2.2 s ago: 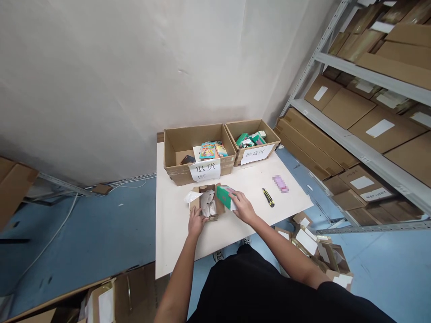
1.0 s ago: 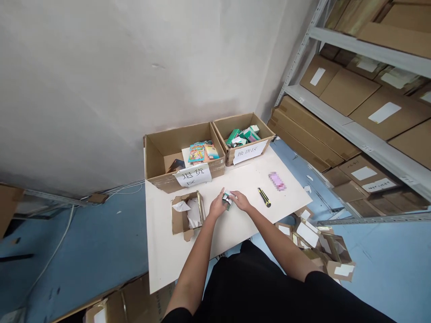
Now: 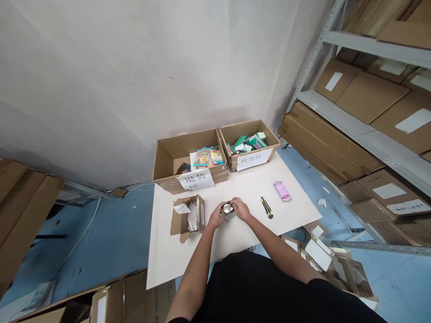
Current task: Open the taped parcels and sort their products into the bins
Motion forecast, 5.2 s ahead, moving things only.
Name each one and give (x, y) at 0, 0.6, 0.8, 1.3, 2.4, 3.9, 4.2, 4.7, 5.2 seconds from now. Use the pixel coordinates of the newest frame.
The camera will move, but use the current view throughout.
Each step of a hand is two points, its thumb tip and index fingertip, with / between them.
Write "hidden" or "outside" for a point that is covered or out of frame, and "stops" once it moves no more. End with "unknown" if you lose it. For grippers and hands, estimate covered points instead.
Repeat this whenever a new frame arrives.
white bottle with silver lid: (228, 209) (226, 204) (228, 198) (221, 195) (223, 186) (220, 196) (222, 200) (225, 208) hidden
left hand: (226, 216)/(225, 200) (225, 216)/(225, 201) (227, 219)/(226, 201) (229, 192)/(215, 168) (231, 178)/(208, 154) (223, 187)/(212, 176) (226, 196)/(218, 186) (228, 215)/(223, 203) (223, 205)/(223, 202)
right hand: (233, 204)/(229, 201) (225, 208)/(228, 201) (227, 196)/(233, 190) (223, 190)/(227, 180) (219, 206)/(232, 173) (228, 209)/(230, 199) (231, 205)/(231, 211) (230, 206)/(229, 213) (229, 210)/(227, 207)

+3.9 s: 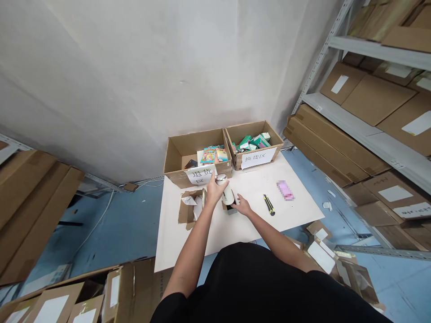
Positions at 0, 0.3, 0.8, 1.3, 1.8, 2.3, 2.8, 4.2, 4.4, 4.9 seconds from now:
open cardboard box with white packing paper: (193, 208) (193, 208) (193, 208) (193, 208) (193, 208) (193, 208) (193, 208) (193, 207) (196, 208) (240, 204)
green and white product box: (230, 206) (231, 207) (230, 204) (232, 204) (231, 208) (233, 206) (233, 195) (246, 138) stops
white bottle with silver lid: (225, 189) (227, 194) (229, 203) hidden hidden hidden hidden hidden hidden hidden
left hand: (229, 181)/(219, 171) (231, 190)/(223, 181) (232, 209)/(228, 198) (227, 200)/(228, 197) (225, 212)/(227, 203) (227, 211)/(229, 203) (228, 196)/(227, 188) (192, 218)/(191, 211) (198, 229)/(197, 224) (232, 220)/(233, 220)
right hand: (232, 204)/(234, 195) (235, 200)/(235, 206) (234, 201)/(233, 208) (233, 205)/(231, 202) (232, 211)/(233, 203) (233, 211)/(232, 205) (234, 195)/(235, 192) (199, 208)/(196, 200) (199, 227)/(199, 217) (243, 224)/(242, 219)

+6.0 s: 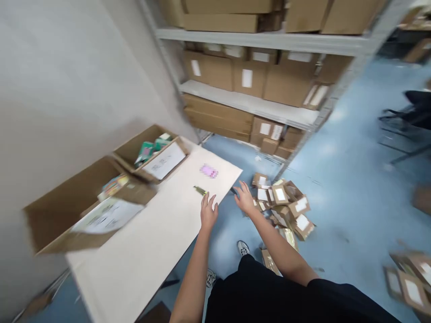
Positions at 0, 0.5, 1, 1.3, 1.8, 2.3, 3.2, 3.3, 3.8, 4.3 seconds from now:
taped cardboard parcel with white labels: hidden outside outside outside outside outside (137, 271) (136, 267) (149, 239) (157, 240)
left hand: (216, 204)/(216, 196) outside outside outside outside outside (125, 284)/(115, 284) (127, 275)/(117, 275) (151, 255)/(127, 256) (154, 254)/(144, 238)
right hand: (236, 196)/(232, 188) outside outside outside outside outside (142, 273)/(134, 267) (141, 269)/(133, 260) (162, 243)/(153, 228) (187, 210)/(182, 201)

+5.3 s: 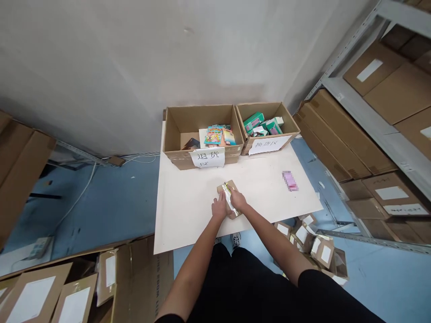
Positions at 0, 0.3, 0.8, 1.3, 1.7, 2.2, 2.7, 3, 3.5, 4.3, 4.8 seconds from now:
taped cardboard parcel with white labels: (230, 199) (229, 199) (232, 199) (237, 198) (238, 196) (237, 197) (238, 196) (239, 195) (244, 195) (236, 196) (236, 196)
yellow and black utility knife: (230, 189) (231, 194) (249, 218) (255, 186) (263, 200) (262, 203) (267, 209) (254, 196) (258, 180) (263, 199) (262, 199)
left hand: (232, 212)/(226, 192) (231, 212)/(226, 192) (231, 210)/(228, 189) (245, 206)/(233, 196) (241, 202)/(234, 193) (245, 205)/(235, 193) (242, 202)/(234, 192) (235, 198)/(229, 188) (237, 204)/(244, 192) (239, 204)/(235, 193) (239, 204)/(235, 193)
right hand: (231, 196)/(227, 186) (233, 203)/(229, 189) (253, 226)/(245, 213) (249, 192)/(253, 183) (259, 194)/(260, 196) (257, 197)/(260, 201) (261, 203)/(264, 206) (247, 199)/(252, 197) (250, 187)/(256, 183) (257, 193)/(261, 199) (256, 194)/(259, 199)

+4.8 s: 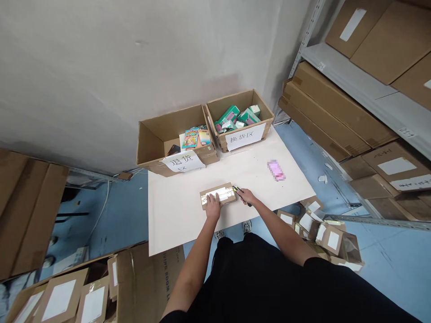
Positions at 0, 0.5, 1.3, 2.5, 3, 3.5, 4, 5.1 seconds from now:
taped cardboard parcel with white labels: (218, 196) (218, 197) (222, 197) (188, 206) (190, 207) (189, 207) (195, 205) (216, 194)
yellow and black utility knife: (242, 196) (246, 199) (235, 188) (194, 199) (182, 197) (190, 211) (218, 208) (241, 196)
left hand: (222, 203)/(218, 193) (221, 203)/(216, 193) (223, 209)/(211, 199) (188, 214)/(182, 197) (192, 213)/(184, 198) (190, 213)/(183, 198) (196, 212)/(185, 196) (221, 201)/(219, 191)
right hand: (236, 191)/(240, 196) (240, 194)/(244, 199) (233, 181)/(233, 186) (192, 199)/(194, 200) (186, 201)/(184, 193) (192, 216)/(191, 207) (218, 213)/(219, 203) (238, 191)/(238, 194)

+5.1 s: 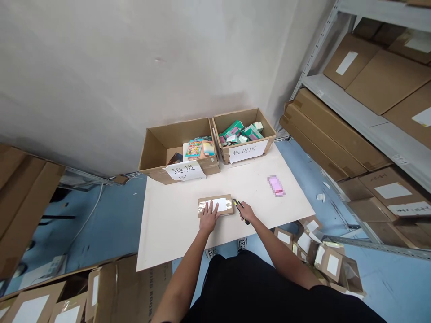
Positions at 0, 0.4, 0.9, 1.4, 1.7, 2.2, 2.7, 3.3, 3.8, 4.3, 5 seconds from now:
taped cardboard parcel with white labels: (215, 206) (215, 206) (217, 208) (223, 210) (222, 211) (219, 210) (218, 210) (206, 211) (208, 213) (205, 215) (210, 215)
yellow and black utility knife: (240, 210) (239, 213) (236, 202) (230, 188) (240, 210) (242, 205) (240, 206) (252, 205) (262, 205) stops
left hand: (219, 214)/(218, 203) (218, 213)/(217, 203) (217, 211)/(212, 204) (217, 224)/(220, 213) (220, 224)/(226, 206) (222, 218)/(217, 207) (221, 218)/(216, 207) (206, 215)/(202, 211) (206, 216)/(197, 211) (193, 216)/(195, 220) (201, 225)/(207, 221)
right hand: (237, 205)/(238, 208) (235, 208)/(237, 212) (229, 207)/(235, 206) (226, 194)/(231, 191) (235, 213)/(240, 210) (237, 201)/(239, 205) (236, 204)/(239, 210) (254, 203)/(257, 201) (214, 209)/(220, 202) (212, 206)/(217, 194) (221, 216)/(224, 209)

